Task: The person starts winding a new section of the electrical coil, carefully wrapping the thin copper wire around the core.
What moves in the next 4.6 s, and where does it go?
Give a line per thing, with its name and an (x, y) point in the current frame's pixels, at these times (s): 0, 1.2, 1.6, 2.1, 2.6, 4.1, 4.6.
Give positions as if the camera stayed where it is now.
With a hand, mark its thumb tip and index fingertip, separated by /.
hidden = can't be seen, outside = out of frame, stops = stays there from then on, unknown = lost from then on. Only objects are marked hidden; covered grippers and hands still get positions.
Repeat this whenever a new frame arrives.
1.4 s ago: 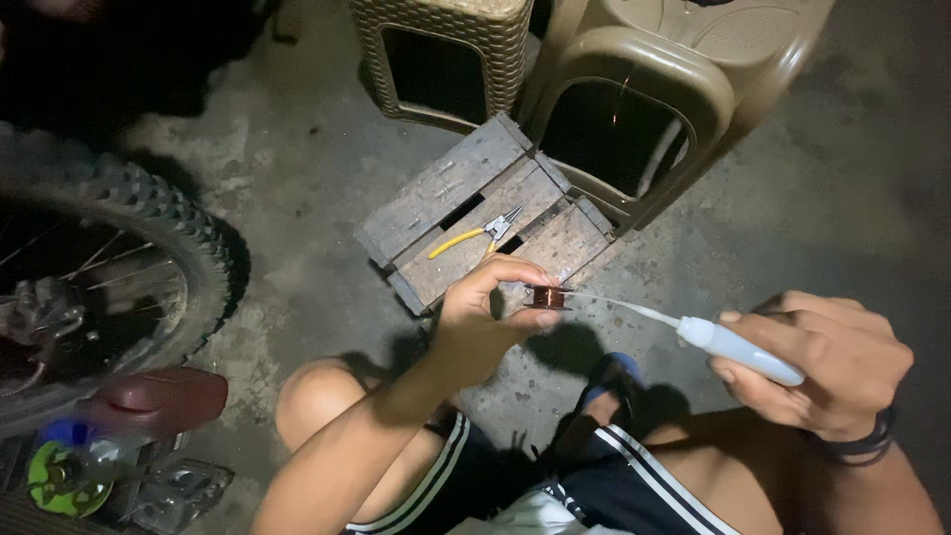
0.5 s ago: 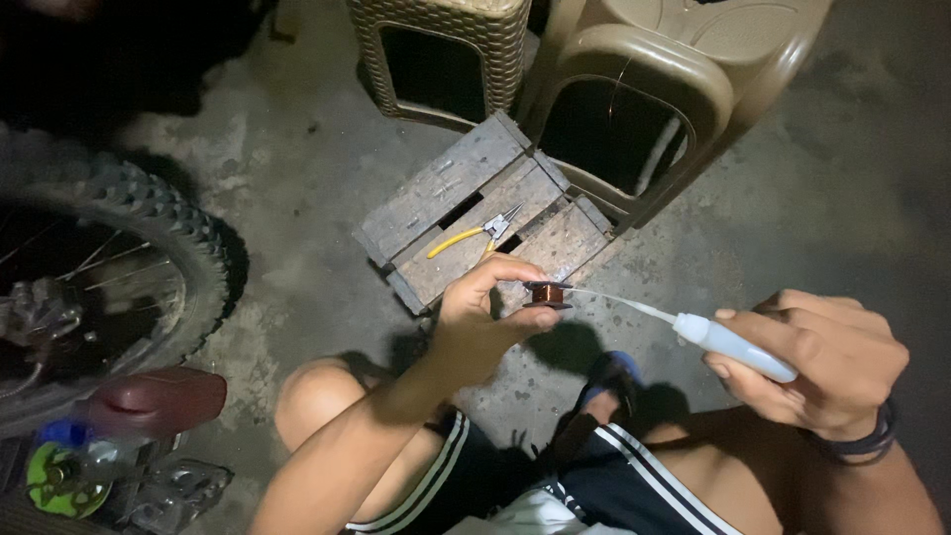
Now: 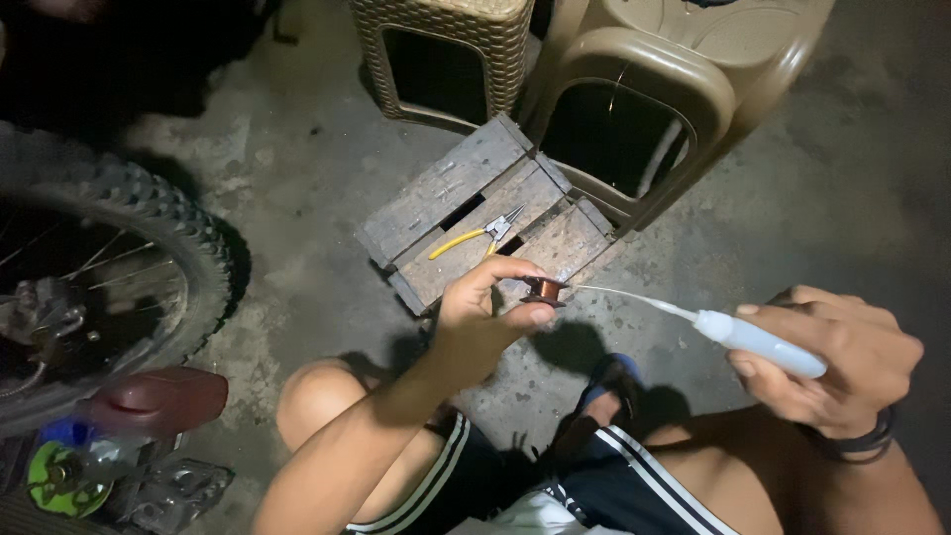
small black bobbin with copper coil: (544, 291) (548, 278) (556, 271) (570, 270) (545, 264) (497, 255) (509, 264)
white glue bottle with long nozzle: (750, 342) (848, 228) (829, 228) (812, 211) (781, 211) (758, 20) (759, 20)
left hand: (549, 311)/(540, 281) (545, 299)/(544, 264) (554, 290)/(557, 254) (573, 289)/(573, 251) (542, 276)/(547, 253) (494, 260)/(493, 251) (506, 280)/(509, 269)
right hand: (731, 345)/(749, 312) (855, 233)/(829, 202) (832, 230)/(832, 207) (797, 221)/(812, 203) (775, 212)/(792, 199) (762, 32)/(775, 10) (753, 37)/(779, 12)

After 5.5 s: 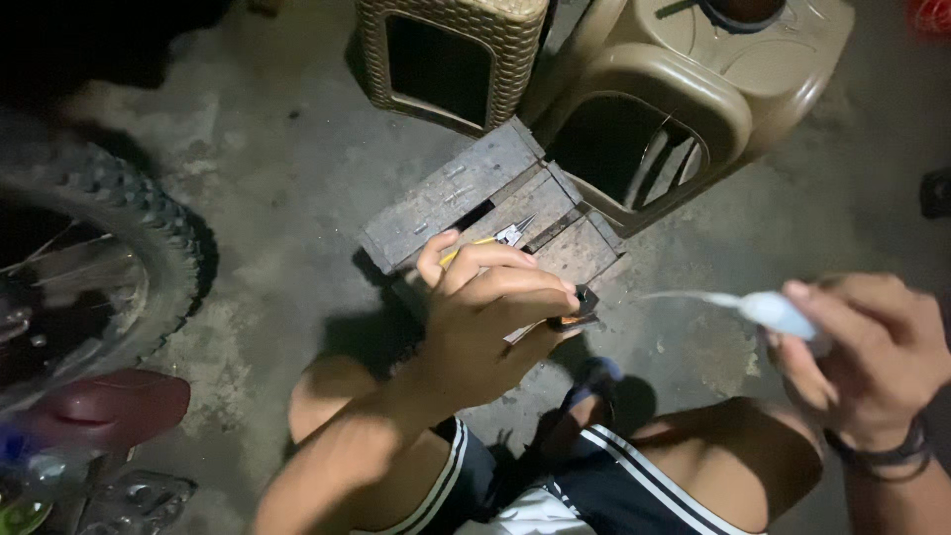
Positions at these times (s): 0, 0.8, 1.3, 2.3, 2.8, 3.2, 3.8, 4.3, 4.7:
small black bobbin with copper coil: (576, 308) (588, 320) (570, 320) (558, 295) (583, 310) (591, 313) (589, 311) (589, 315) (592, 319)
white glue bottle with long nozzle: (776, 314) (779, 359) (858, 186) (779, 57) stops
left hand: (565, 314)/(575, 312) (566, 323)/(580, 325) (574, 320)/(580, 314) (577, 306)/(570, 284) (595, 311)/(594, 290) (600, 313)/(601, 295) stops
right hand: (782, 322)/(794, 287) (786, 370)/(800, 337) (848, 194)/(882, 176) (775, 64)/(837, 32) (616, 317)/(623, 295) (621, 308)/(628, 307) (631, 301)/(635, 302) (636, 311)/(643, 297) (632, 299)/(636, 308)

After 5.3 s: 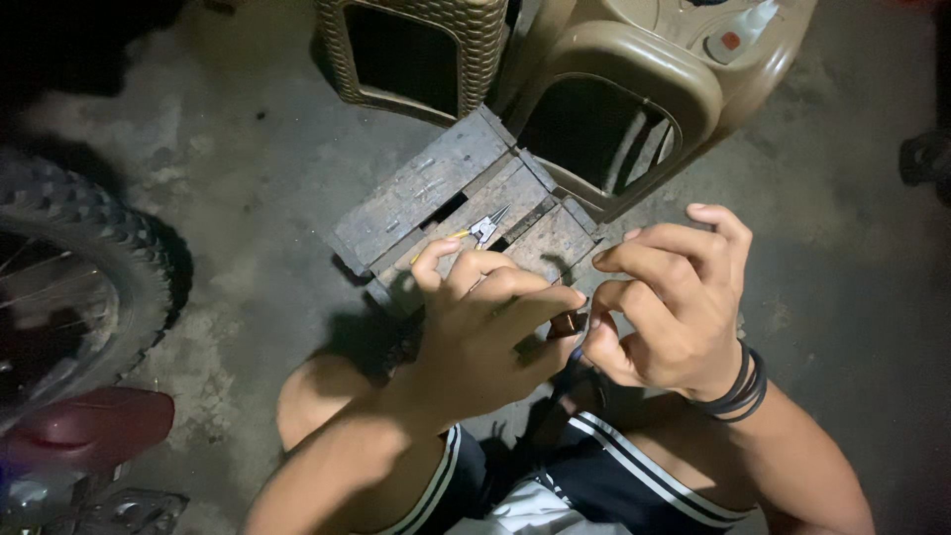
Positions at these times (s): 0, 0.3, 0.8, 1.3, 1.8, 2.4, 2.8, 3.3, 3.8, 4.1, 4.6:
small black bobbin with copper coil: (566, 322) (567, 325) (567, 325) (572, 324) (581, 322) (586, 323) (588, 319) (580, 312) (580, 297) (575, 282) (568, 274)
left hand: (570, 318)/(573, 306) (572, 325)/(573, 308) (572, 319)/(578, 307) (569, 317)/(583, 308) (573, 323)/(586, 310) (569, 321)/(594, 316) (568, 314)/(577, 321) (562, 308)/(588, 307) (580, 311)/(570, 285) (570, 282)/(569, 271) (566, 277)/(560, 239)
right hand: (609, 303)/(618, 307) (609, 305)/(622, 309) (622, 310)/(630, 305) (605, 316)/(611, 282) (615, 310)/(621, 310) (626, 307)/(629, 307) (625, 310)/(632, 310) (608, 308)/(613, 311) (614, 298)/(620, 298) (613, 289)/(620, 293) (595, 319)/(609, 265)

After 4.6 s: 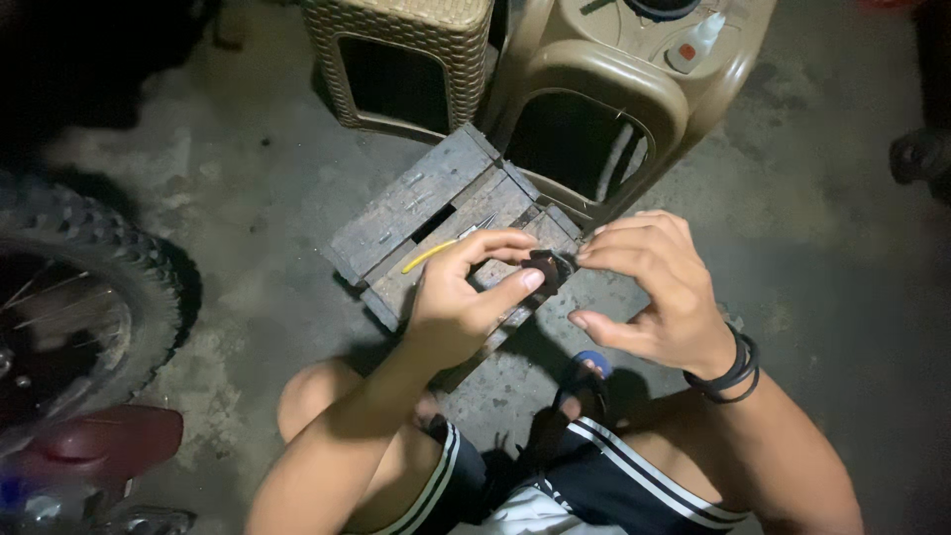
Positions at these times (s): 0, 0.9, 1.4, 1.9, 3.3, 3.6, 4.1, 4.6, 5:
small black bobbin with copper coil: (542, 272) (560, 292) (592, 278) (602, 282) (579, 271) (563, 279) (563, 280) (567, 288) (569, 293)
yellow-handled pliers: (465, 235) (465, 235) (465, 241) (461, 239) (502, 267) (524, 275) (529, 278) (532, 287) (533, 293)
left hand: (540, 275)/(534, 240) (547, 293)/(544, 241) (478, 276)/(447, 249) (462, 274)/(441, 255) (495, 247)/(480, 240) (505, 254)/(499, 242) (515, 272)/(494, 256) (512, 281)/(496, 277) (517, 285)/(504, 271)
right hand: (569, 314)/(579, 262) (564, 314)/(567, 268) (592, 301)/(606, 255) (601, 305)/(619, 263) (583, 291)/(596, 254) (570, 297)/(575, 263) (567, 295)/(576, 261) (568, 303)/(578, 269) (572, 307)/(580, 273)

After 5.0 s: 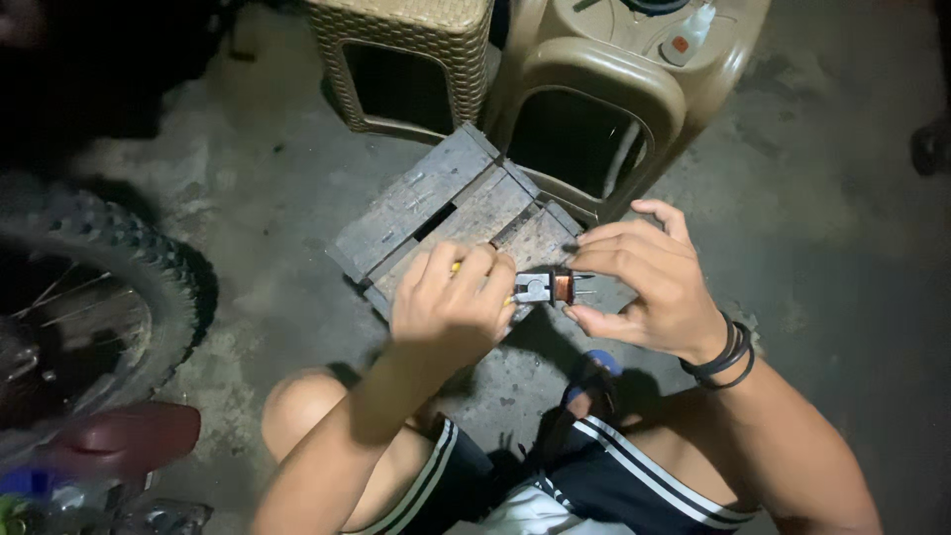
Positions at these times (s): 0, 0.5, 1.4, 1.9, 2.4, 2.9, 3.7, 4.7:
small black bobbin with copper coil: (562, 287) (562, 290) (558, 293) (540, 282) (534, 282) (568, 314) (579, 329) (538, 246)
yellow-handled pliers: (526, 287) (526, 292) (523, 294) (506, 286) (502, 288) (534, 316) (544, 330) (505, 254)
left hand: (510, 280)/(498, 266) (493, 280)/(498, 261) (485, 281)/(482, 277) (479, 280)/(465, 276) (473, 283)/(459, 287) (504, 306)/(487, 304) (519, 331)/(503, 309) (487, 258)/(461, 250)
right hand: (564, 300)/(573, 267) (564, 308)/(573, 271) (560, 309)/(567, 273) (556, 304)/(561, 255) (580, 313)/(571, 310) (589, 287)/(582, 288) (586, 273)/(574, 277) (564, 313)/(558, 301)

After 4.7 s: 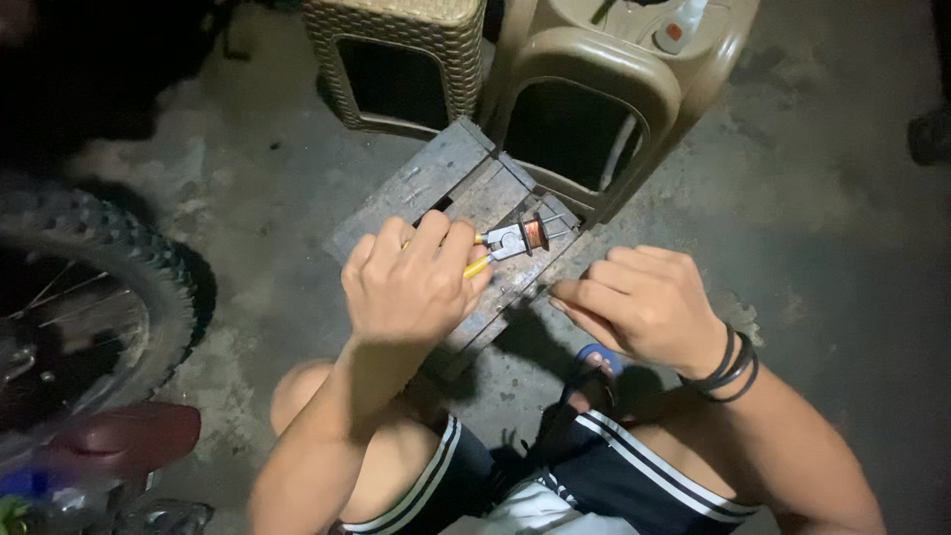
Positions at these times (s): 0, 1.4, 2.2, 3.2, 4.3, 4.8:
small black bobbin with copper coil: (533, 235) (558, 271) (542, 251) (536, 240) (573, 148) (628, 45)
white glue bottle with long nozzle: (679, 25) (679, 25) (679, 25) (679, 25) (707, 28) (701, 27)
yellow-handled pliers: (501, 244) (521, 279) (512, 259) (503, 250) (539, 158) (592, 54)
left hand: (482, 247)/(457, 241) (500, 282)/(479, 269) (494, 267)/(472, 261) (484, 259)/(460, 240) (509, 146)/(495, 155) (570, 56)/(550, 56)
right hand: (561, 302)/(555, 291) (562, 262)/(554, 269) (561, 303)/(573, 296) (561, 280)/(557, 270) (757, 23)/(740, 41) (757, 9)/(748, 19)

